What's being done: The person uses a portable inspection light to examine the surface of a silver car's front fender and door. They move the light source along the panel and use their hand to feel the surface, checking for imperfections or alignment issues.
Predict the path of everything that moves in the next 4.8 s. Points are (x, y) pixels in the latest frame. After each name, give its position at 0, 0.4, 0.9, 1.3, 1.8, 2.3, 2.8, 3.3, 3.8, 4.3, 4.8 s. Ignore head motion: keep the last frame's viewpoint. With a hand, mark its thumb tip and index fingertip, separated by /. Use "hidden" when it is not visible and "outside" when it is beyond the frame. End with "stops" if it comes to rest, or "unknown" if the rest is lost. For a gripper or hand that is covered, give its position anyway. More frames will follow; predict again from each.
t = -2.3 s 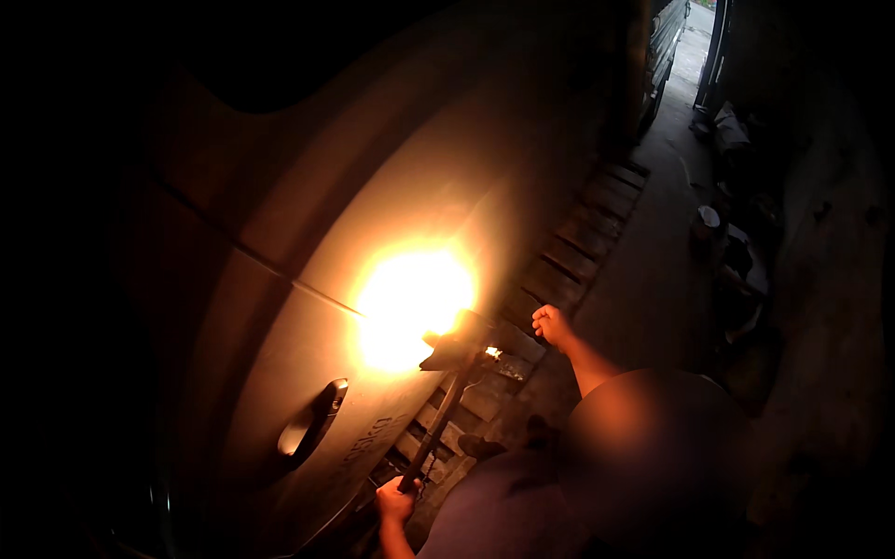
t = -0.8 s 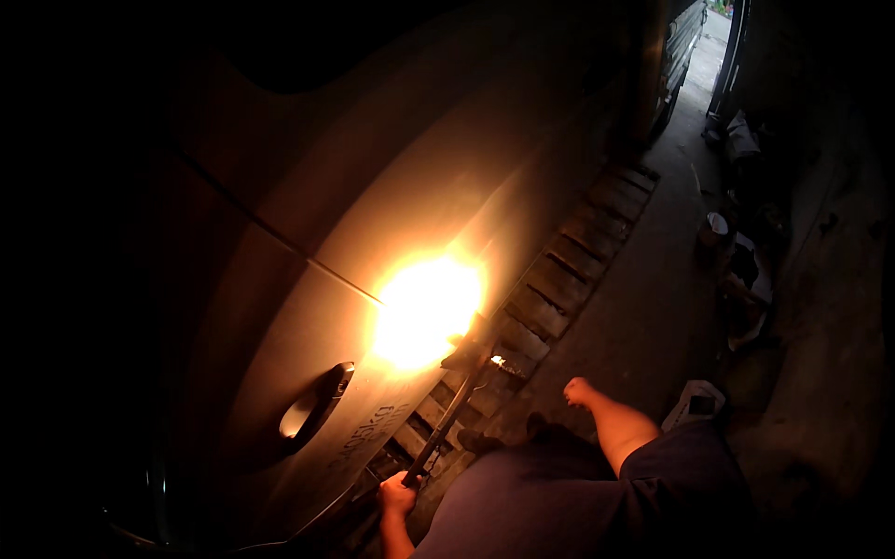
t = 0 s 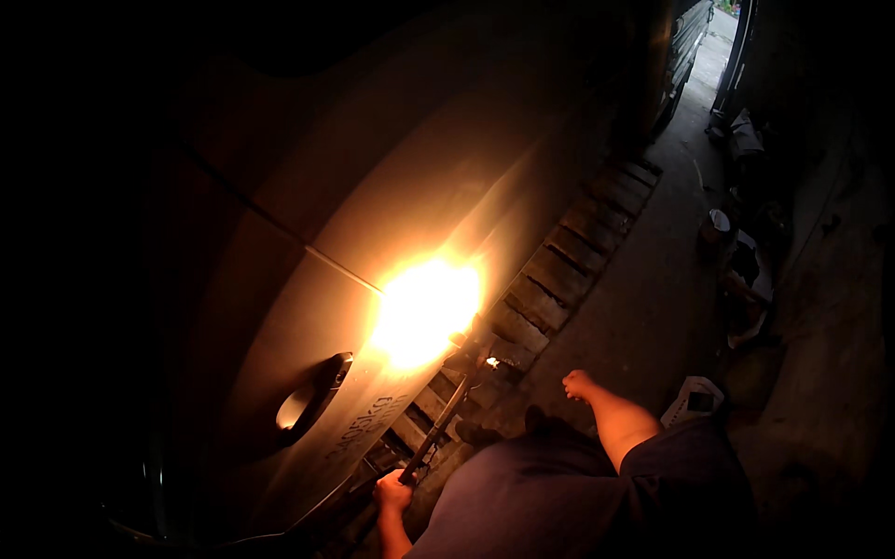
inspection lamp with long handle: (463, 387) (464, 393) (463, 389) (464, 381) (477, 364) (503, 349) (515, 361) (521, 364) (509, 361) (506, 362) (491, 359)
left hand: (415, 475)/(408, 472) (415, 478)/(408, 477) (415, 476)/(405, 475) (413, 470)/(406, 466) (425, 457)/(418, 455) (444, 444)/(437, 443) (438, 444)/(432, 445) (435, 450)/(430, 445) (435, 450)/(428, 447) (433, 457)/(428, 453) (432, 449)/(424, 446)
right hand: (562, 382)/(562, 385) (561, 376)/(562, 385) (559, 376)/(561, 382) (560, 375)/(562, 380) (551, 372)/(554, 378) (436, 350)/(438, 340) (458, 272)/(462, 265) (457, 274)/(462, 272) (405, 291)/(440, 274) (429, 268)/(450, 255) (398, 388)/(399, 359)

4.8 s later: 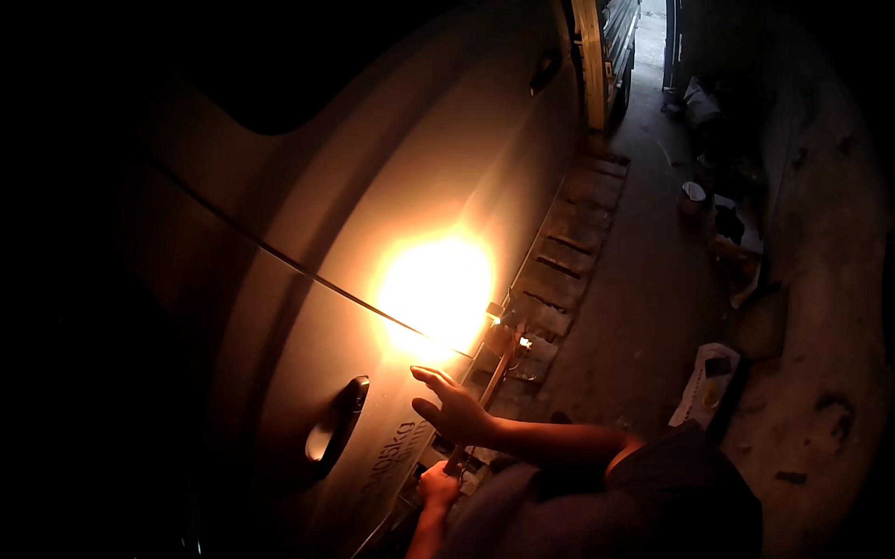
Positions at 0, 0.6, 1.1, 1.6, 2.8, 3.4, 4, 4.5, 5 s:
right hand: (415, 402)/(411, 376) (503, 439)/(517, 429) (503, 417)/(510, 420) (514, 407)/(509, 402) (521, 394)/(512, 411) (529, 412)/(527, 423) (520, 411)/(513, 417) stops

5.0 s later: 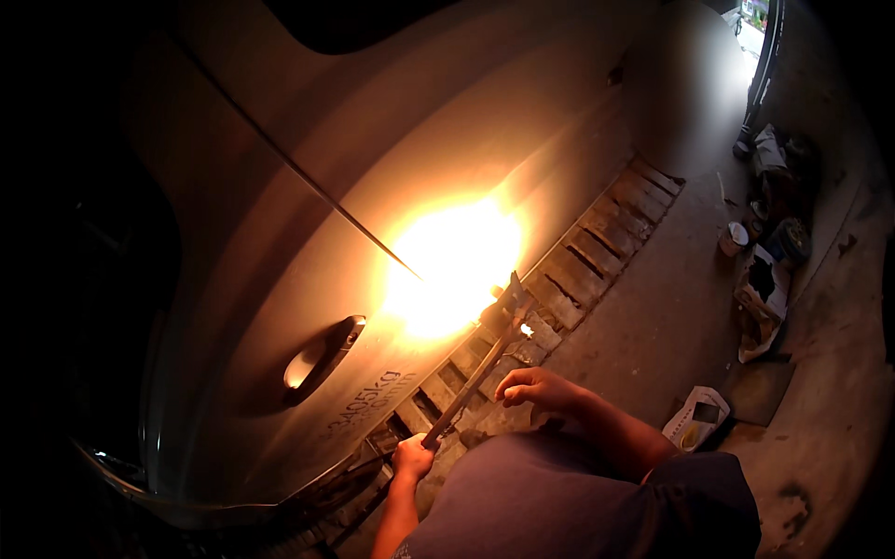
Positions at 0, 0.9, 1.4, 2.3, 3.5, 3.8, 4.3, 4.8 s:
inspection lamp with long handle: (492, 356) (492, 353) (492, 352) (492, 350) (518, 344) (509, 353) (513, 358) (508, 352)
left hand: (440, 441)/(433, 440) (438, 436)/(429, 436) (438, 434)/(431, 434) (437, 432)/(430, 434) (439, 423)/(434, 421) (426, 423)/(422, 420) stops
right hand: (506, 395)/(498, 395) (506, 391)/(499, 392) (506, 389)/(499, 390) (507, 390)/(499, 390) (439, 261)/(476, 248) (411, 298)/(448, 279) (422, 268)/(459, 249) (411, 259)/(455, 233)

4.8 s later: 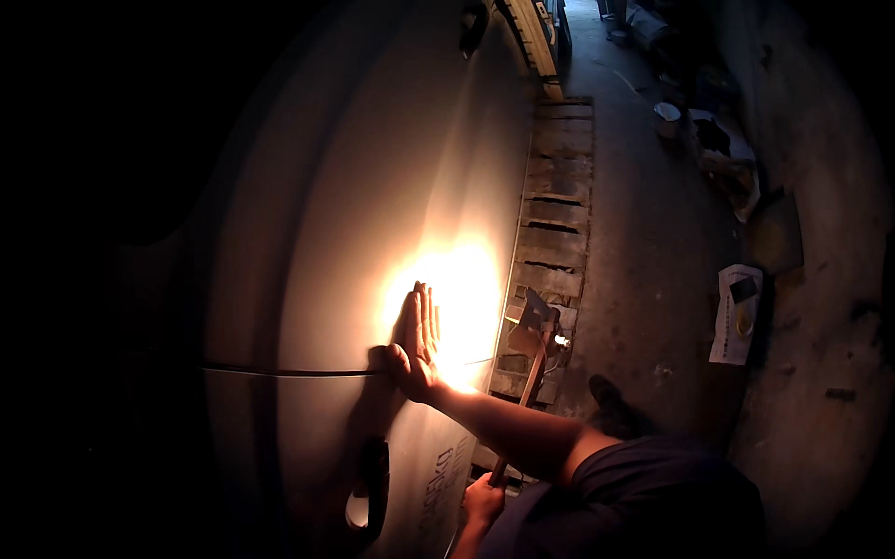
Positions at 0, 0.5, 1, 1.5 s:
right hand: (390, 349)/(417, 293) (414, 321)/(440, 287) (437, 300)/(458, 283) (444, 320)/(459, 307)

